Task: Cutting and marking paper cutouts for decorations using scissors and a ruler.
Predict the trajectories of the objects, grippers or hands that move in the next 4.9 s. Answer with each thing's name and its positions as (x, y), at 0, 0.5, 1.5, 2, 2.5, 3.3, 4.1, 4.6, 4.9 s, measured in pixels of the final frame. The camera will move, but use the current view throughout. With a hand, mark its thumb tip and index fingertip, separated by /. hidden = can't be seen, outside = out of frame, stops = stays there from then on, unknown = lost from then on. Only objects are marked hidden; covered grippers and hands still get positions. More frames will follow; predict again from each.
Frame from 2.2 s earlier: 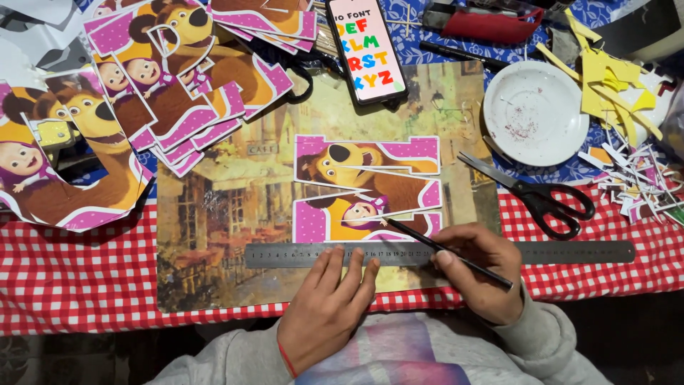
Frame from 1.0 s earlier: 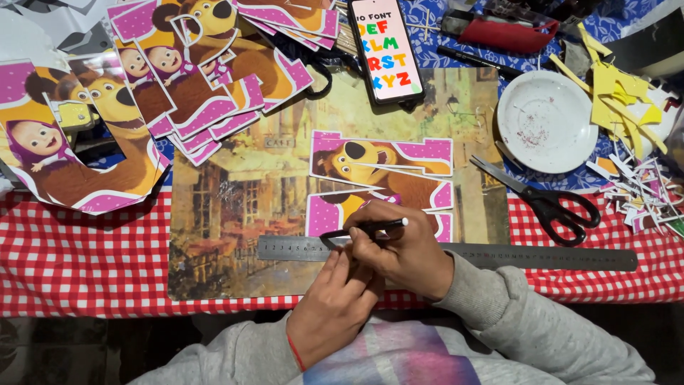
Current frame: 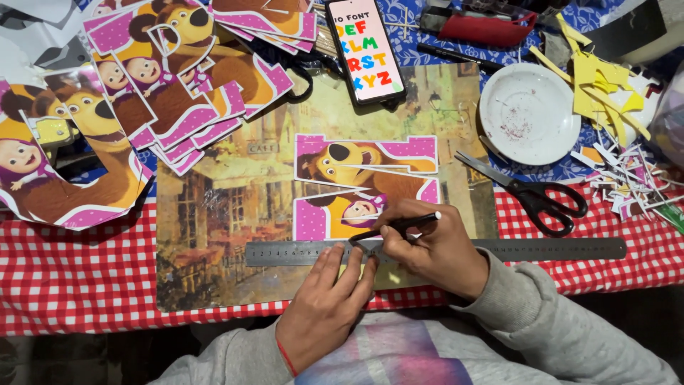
steel ruler: (483, 249) (424, 252) (437, 250) (437, 259) (439, 283) (473, 207) (435, 250) stops
black pen: (397, 227) (445, 231) (494, 226) (509, 217) (506, 268) (602, 259) (551, 292) (555, 294) (555, 303)
cartoon-printed paper letter M cutout: (367, 189) (367, 189) (367, 189) (367, 189) (368, 195) (351, 197) (339, 184) (343, 185) (346, 187)
left hand: (359, 296)/(368, 261) (358, 295)/(372, 257) (361, 294)/(372, 256) (361, 297)/(370, 268) (322, 253)/(321, 225) (362, 279)/(366, 243) (367, 276)/(368, 246) (369, 277)/(369, 248) (370, 278)/(367, 252)
right hand: (385, 232)/(382, 227) (431, 237)/(427, 229) (481, 229)/(480, 224) (491, 280)/(499, 237) (502, 301)/(490, 269) (558, 284)/(576, 259) (512, 311)/(528, 292) (517, 314)/(531, 294) (516, 321)/(530, 301)

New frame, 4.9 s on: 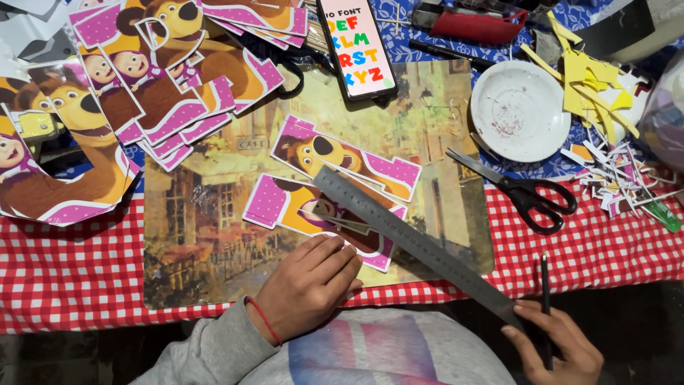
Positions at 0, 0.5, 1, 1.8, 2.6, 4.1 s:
steel ruler: (430, 253) (427, 249) (413, 279) (413, 281) (450, 243) (442, 242)
black pen: (546, 308) (545, 312) (531, 315) (533, 318) (569, 316) (561, 312)
cartoon-printed paper letter M cutout: (335, 192) (334, 192) (335, 192) (335, 195) (336, 196) (350, 197)
left hand: (359, 286)/(355, 259) (360, 284)/(356, 258) (358, 286)/(353, 265) (352, 272)/(346, 247) (361, 288)/(357, 264) (362, 302)/(363, 273)
right hand: (507, 326)/(521, 306) (505, 330)/(518, 310) (499, 339)/(506, 320) (497, 340)/(507, 322) (522, 327)/(540, 315) (513, 322)/(533, 309)

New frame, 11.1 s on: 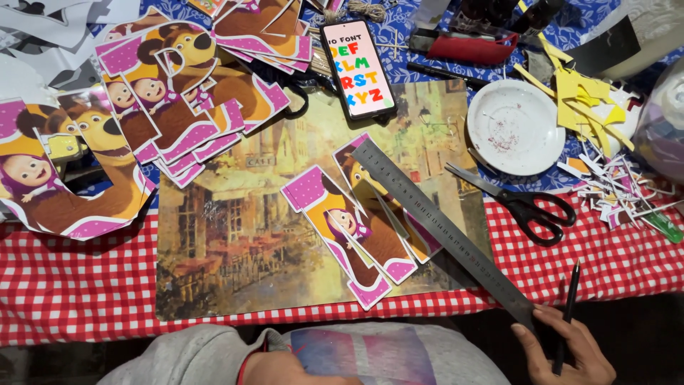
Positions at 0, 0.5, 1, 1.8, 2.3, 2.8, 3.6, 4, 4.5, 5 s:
steel ruler: (451, 237) (451, 239) (453, 243) (445, 273) (446, 294) (449, 292) (449, 292) (446, 300) (450, 278) (451, 295)
black pen: (566, 317) (567, 317) (569, 321) (571, 323) (567, 330) (572, 325) (575, 327) (576, 344) (579, 331) (580, 343)
right hand: (519, 325)/(538, 312) (519, 326)/(539, 314) (522, 330)/(542, 315) (529, 342)/(545, 324) (529, 350)/(542, 331) (537, 347)/(548, 326) (539, 344)/(552, 323) (543, 363)/(550, 341) (540, 345)/(544, 347) (565, 372)/(558, 339)

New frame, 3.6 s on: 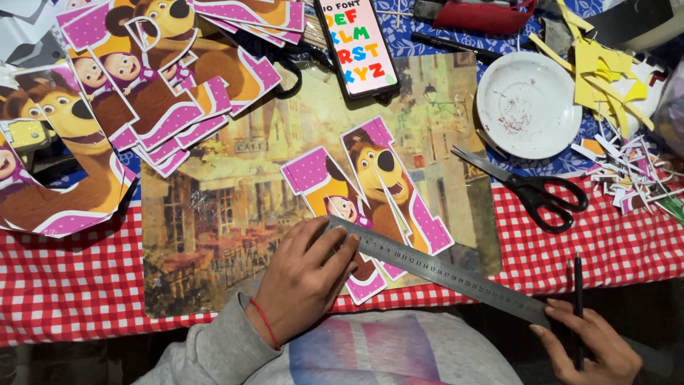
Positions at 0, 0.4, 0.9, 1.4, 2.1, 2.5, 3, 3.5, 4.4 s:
steel ruler: (451, 278) (448, 285) (451, 259) (450, 275) (452, 281) (450, 284) (451, 285) (445, 289) (431, 278)
black pen: (578, 310) (576, 325) (582, 314) (581, 324) (582, 323) (589, 328) (621, 320) (480, 244) (484, 311)
right hand: (540, 326)/(554, 306) (542, 342)/(550, 322) (540, 326)/(545, 329) (564, 351)/(558, 320) (547, 335)/(555, 317) (582, 362)/(567, 326) (597, 360)/(586, 317) (459, 243)/(440, 220) (455, 309)/(454, 289)

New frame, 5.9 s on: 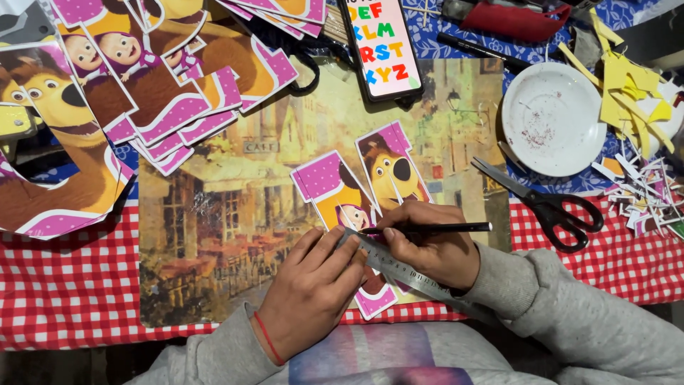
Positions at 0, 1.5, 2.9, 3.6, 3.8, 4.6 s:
steel ruler: (449, 296) (450, 298) (524, 236) (438, 280) (442, 295) (454, 283)
black pen: (425, 229) (457, 262) (582, 336) (531, 337) (540, 340) (549, 343)
cartoon-printed paper letter M cutout: (376, 216) (376, 216) (378, 218) (367, 236) stops
left hand: (355, 281)/(358, 259) (359, 279)/(360, 253) (370, 298)/(355, 239) (376, 285)/(381, 256) (374, 283)/(382, 257) (380, 283)/(392, 240)
right hand: (389, 235)/(386, 224) (417, 262)/(416, 255) (546, 321)/(560, 308) (501, 343)/(500, 318) (506, 354)/(505, 329) (504, 333)/(519, 309)

